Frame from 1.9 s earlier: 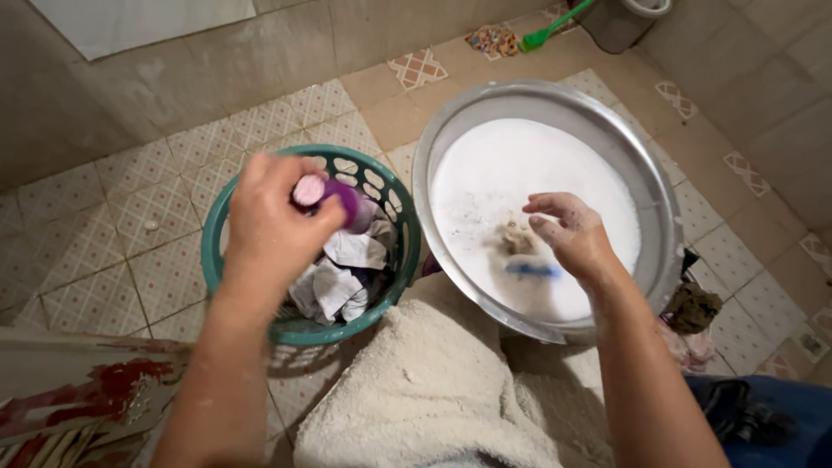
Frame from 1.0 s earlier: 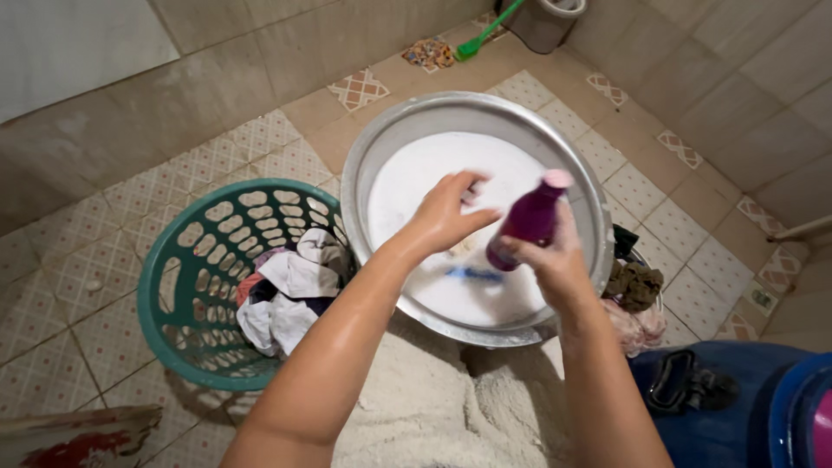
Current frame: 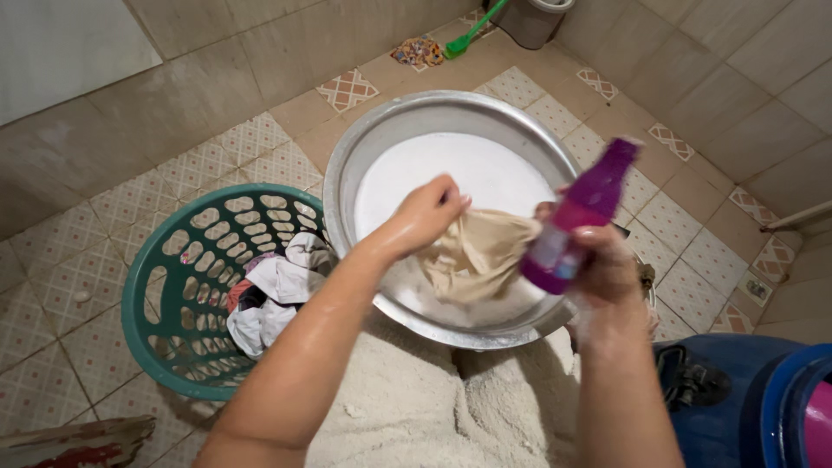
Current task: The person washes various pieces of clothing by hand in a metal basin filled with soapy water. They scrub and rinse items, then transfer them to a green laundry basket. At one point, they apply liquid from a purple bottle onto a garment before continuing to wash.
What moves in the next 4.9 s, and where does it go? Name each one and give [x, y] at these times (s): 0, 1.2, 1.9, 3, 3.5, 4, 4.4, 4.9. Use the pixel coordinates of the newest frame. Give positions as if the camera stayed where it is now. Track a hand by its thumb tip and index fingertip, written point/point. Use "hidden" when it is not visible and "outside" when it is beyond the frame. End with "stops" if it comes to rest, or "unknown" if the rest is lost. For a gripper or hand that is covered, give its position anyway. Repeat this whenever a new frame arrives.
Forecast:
purple plastic bottle: [578, 218] [550, 254] [542, 286] [625, 262] [627, 231] [586, 281] [563, 278] [572, 223]
beige garment: [474, 255] [440, 217] [453, 244] [493, 258] [516, 227] [470, 238] [462, 255] [456, 260]
left hand: [469, 203]/[455, 209] [449, 201]/[442, 154] [417, 169]/[442, 178] [427, 227]/[414, 200] [500, 232]/[508, 236] [445, 208]/[407, 114] [418, 218]/[423, 171] [421, 220]/[419, 203]
right hand: [571, 230]/[561, 201] [547, 278]/[539, 223] [555, 311]/[520, 261] [638, 289]/[614, 237] [641, 266]/[620, 199] [607, 314]/[582, 263] [568, 299]/[545, 240] [572, 224]/[544, 203]

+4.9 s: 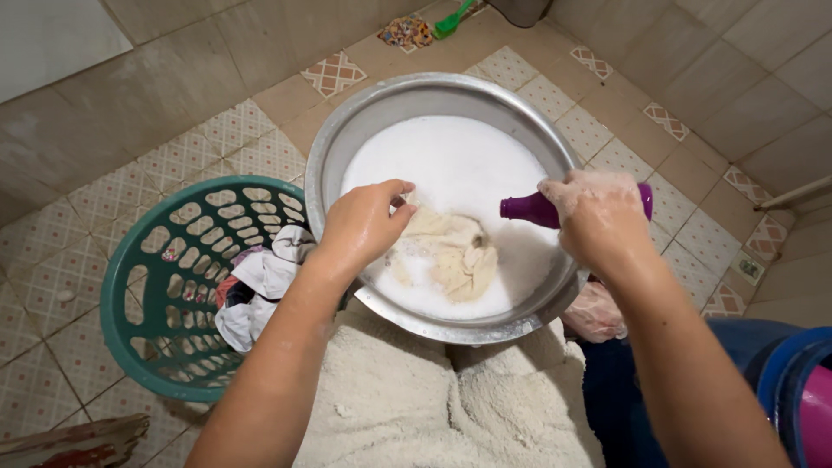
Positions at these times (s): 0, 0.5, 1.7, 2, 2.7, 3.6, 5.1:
purple plastic bottle: [572, 207] [538, 176] [253, 344] stops
beige garment: [450, 250] [451, 267] [449, 249] [468, 253] [486, 185] [445, 222] [439, 189]
left hand: [412, 209]/[409, 190] [440, 227]/[435, 165] [294, 225]/[295, 212] [456, 237]/[444, 220] [485, 174]/[475, 165] [448, 175]/[462, 176] [440, 172]/[461, 177]
right hand: [571, 209]/[541, 186] [501, 216]/[527, 144] [479, 234]/[486, 233] [488, 209]/[483, 213] [486, 159]/[505, 172] [418, 197]/[432, 206] [393, 200]/[413, 218]

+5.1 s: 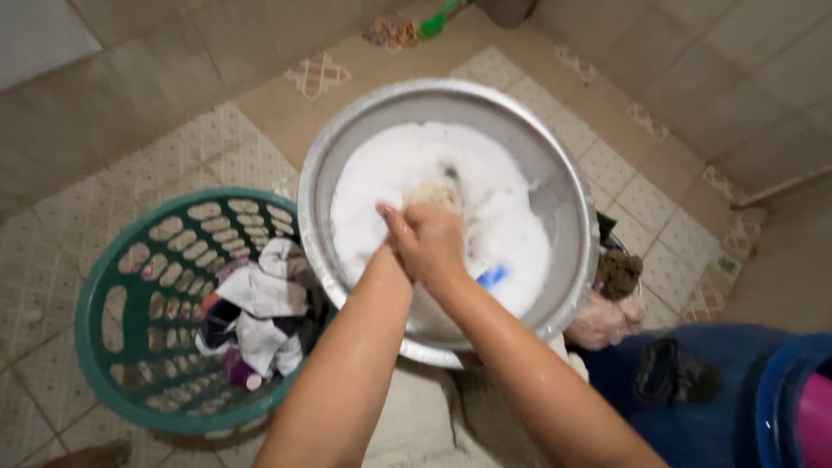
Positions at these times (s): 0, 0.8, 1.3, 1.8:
beige garment: [433, 202] [433, 199] [460, 187] [601, 228]
left hand: [431, 183]/[452, 188] [414, 165]/[432, 174] [468, 179]/[469, 186] [469, 207]/[461, 192]
right hand: [388, 215]/[408, 232] [443, 192]/[440, 190] [477, 156]/[468, 179] [617, 219]/[627, 219]

